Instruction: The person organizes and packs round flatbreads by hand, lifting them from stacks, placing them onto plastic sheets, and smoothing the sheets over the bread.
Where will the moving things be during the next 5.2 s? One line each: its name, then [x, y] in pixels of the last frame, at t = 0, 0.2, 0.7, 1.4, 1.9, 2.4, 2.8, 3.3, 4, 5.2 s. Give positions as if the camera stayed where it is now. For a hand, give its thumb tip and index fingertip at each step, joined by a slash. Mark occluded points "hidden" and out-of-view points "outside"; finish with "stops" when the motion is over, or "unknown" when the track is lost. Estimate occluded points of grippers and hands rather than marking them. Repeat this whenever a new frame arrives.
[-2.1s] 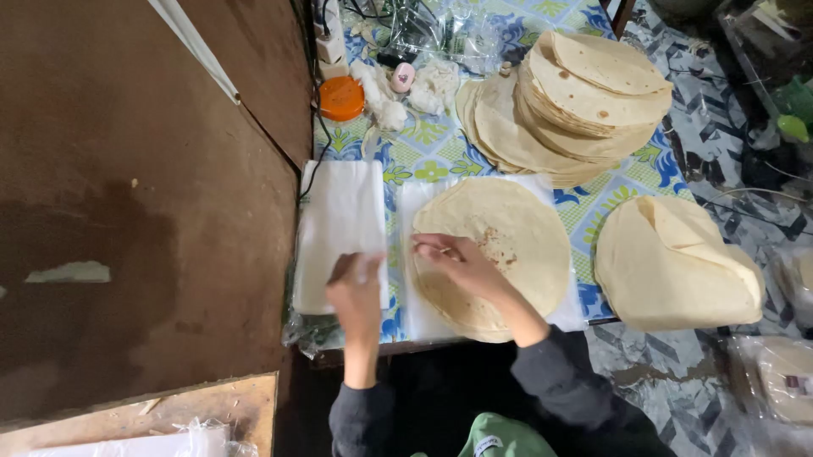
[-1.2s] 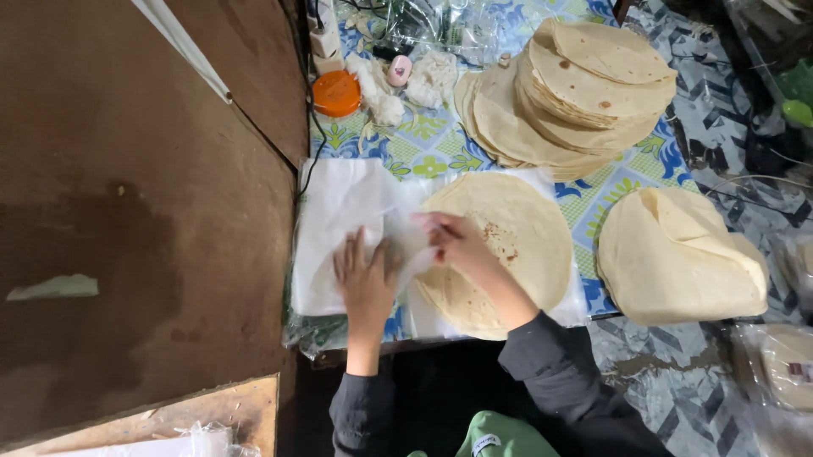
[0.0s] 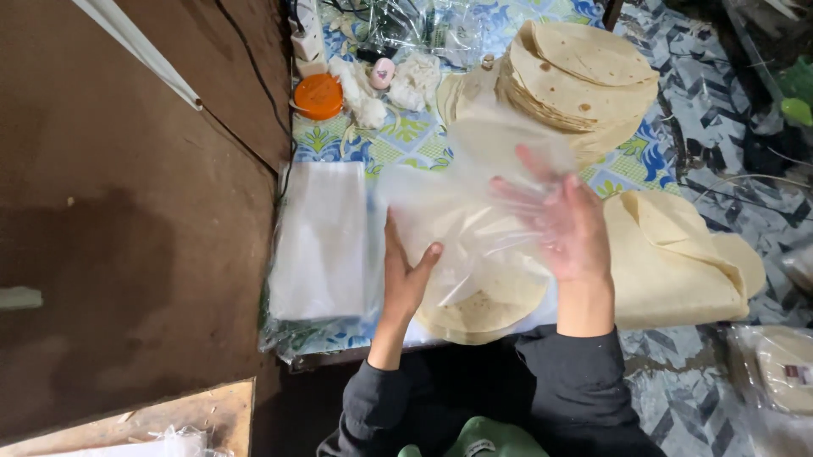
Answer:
clear plastic sheet: [473, 209] [474, 210] [455, 248] [456, 256] [455, 260] [452, 257] [455, 250] [457, 259] [455, 253] [455, 253]
round pale flatbread: [673, 251] [673, 251] [673, 251] [673, 251] [673, 251] [673, 251] [673, 251] [673, 251] [661, 255] [521, 303]
left hand: [439, 243]/[396, 205] [424, 231]/[414, 225] [392, 253]/[385, 254] [377, 253]/[352, 228] [399, 269]/[380, 247] [387, 289]/[378, 295] [389, 311]/[381, 316] [464, 300]/[466, 280] [475, 317]/[470, 283] [434, 313]/[436, 301]
right hand: [575, 179]/[552, 183] [566, 188]/[549, 192] [527, 249]/[546, 214] [531, 250]/[537, 226] [525, 257]/[531, 230] [530, 286]/[534, 259] [543, 302]/[540, 274] [528, 296]/[526, 269] [670, 232]/[678, 218] [629, 254]/[627, 258]

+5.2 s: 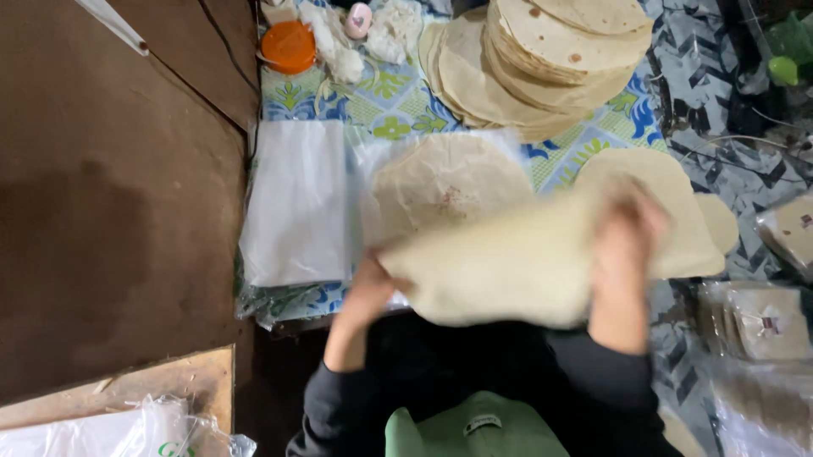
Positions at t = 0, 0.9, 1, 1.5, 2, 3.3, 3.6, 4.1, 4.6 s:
round pale flatbread: [508, 260] [453, 210] [457, 209] [700, 208] [633, 204] [623, 201] [644, 211] [518, 265] [448, 220]
left hand: [419, 274]/[421, 261] [389, 216]/[377, 231] [396, 214]/[382, 230] [395, 241]/[381, 215] [335, 225]/[297, 208] [408, 247]/[399, 229] [468, 277]/[457, 212] [461, 292]/[452, 240] [394, 223]/[392, 186]
right hand: [614, 212]/[612, 217] [514, 206]/[523, 177] [512, 200]/[514, 176] [762, 181]/[776, 164] [560, 204]/[553, 187] [571, 221]/[594, 194] [679, 203]/[674, 204] [627, 219]/[627, 180] [513, 191]/[512, 164]

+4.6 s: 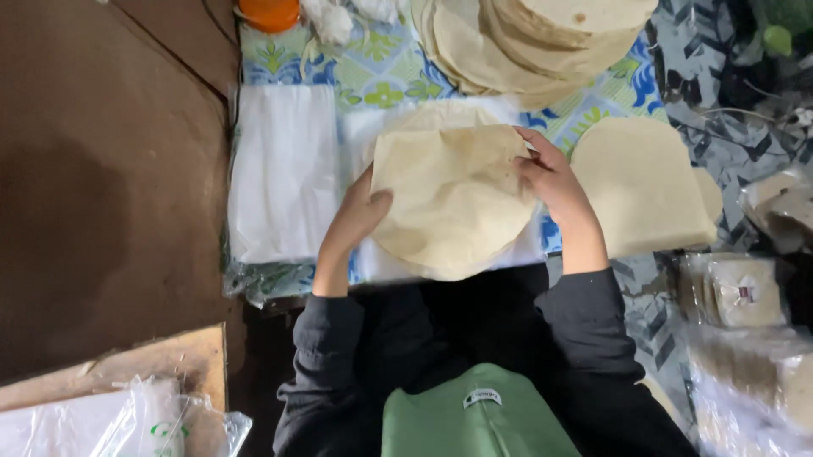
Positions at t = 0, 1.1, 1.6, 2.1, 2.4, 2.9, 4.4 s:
round pale flatbread: [451, 193] [446, 182] [445, 177] [447, 183] [449, 180] [444, 185] [450, 173]
left hand: [390, 194]/[388, 155] [392, 180]/[363, 146] [390, 208]/[333, 154] [363, 189]/[343, 157] [401, 228]/[339, 162] [382, 173]/[339, 136] [390, 205]/[361, 172]
right hand: [516, 164]/[516, 135] [514, 144]/[529, 114] [510, 182]/[510, 148] [511, 188]/[513, 150] [507, 213]/[520, 145] [510, 173]/[512, 146] [489, 196]/[500, 151]

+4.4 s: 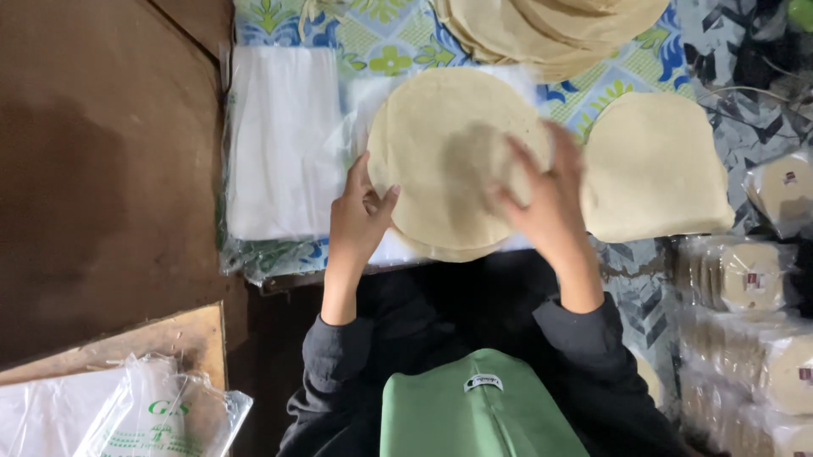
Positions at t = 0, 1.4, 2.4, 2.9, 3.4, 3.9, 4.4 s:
round pale flatbread: [462, 157] [461, 152] [473, 174] stops
clear plastic sheet: [283, 143] [283, 143] [283, 143] [296, 163] [419, 158] [466, 185] [468, 236]
left hand: [396, 189]/[365, 152] [378, 248]/[384, 231] [422, 210]/[399, 175] [335, 191]/[276, 167] [437, 217]/[438, 210] [459, 230]/[448, 205] [444, 241]/[435, 198]
right hand: [501, 183]/[516, 135] [469, 158]/[473, 164] [430, 215]/[426, 167] [430, 213]/[431, 170] [466, 189]/[448, 177] [499, 190]/[488, 151] [507, 256]/[484, 201]

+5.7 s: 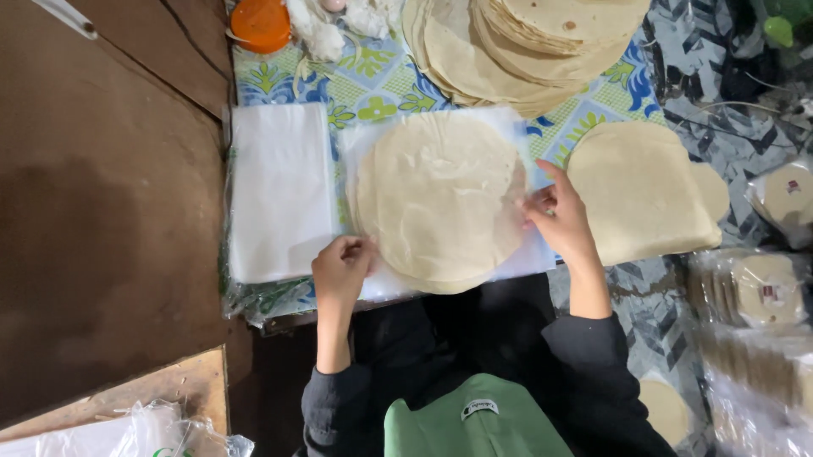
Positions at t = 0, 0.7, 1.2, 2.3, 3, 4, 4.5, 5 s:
round pale flatbread: [638, 193] [638, 193] [638, 193] [638, 193] [638, 193] [634, 206] [743, 274] hidden
left hand: [372, 239]/[367, 247] [376, 250]/[358, 246] [442, 205]/[405, 162] [480, 249]/[473, 229] [492, 273]/[481, 245] [554, 254]/[563, 231] [559, 257]/[580, 227] [580, 257]/[577, 181]
right hand: [523, 200]/[539, 164] [525, 208]/[542, 168] [444, 192]/[443, 156] [583, 183]/[596, 170] [557, 228]/[563, 173] [573, 210]/[599, 193] [774, 296]/[761, 274] unknown

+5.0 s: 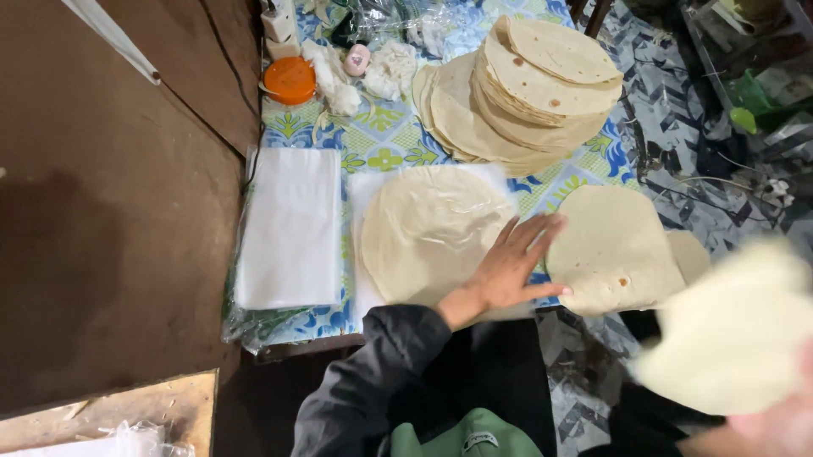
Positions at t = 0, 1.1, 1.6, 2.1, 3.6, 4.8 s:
left hand: [565, 291]/[560, 221] [373, 236]/[366, 237] [375, 254]/[357, 250] [408, 244]/[403, 218] [432, 183]/[417, 169] [436, 175]/[439, 166]

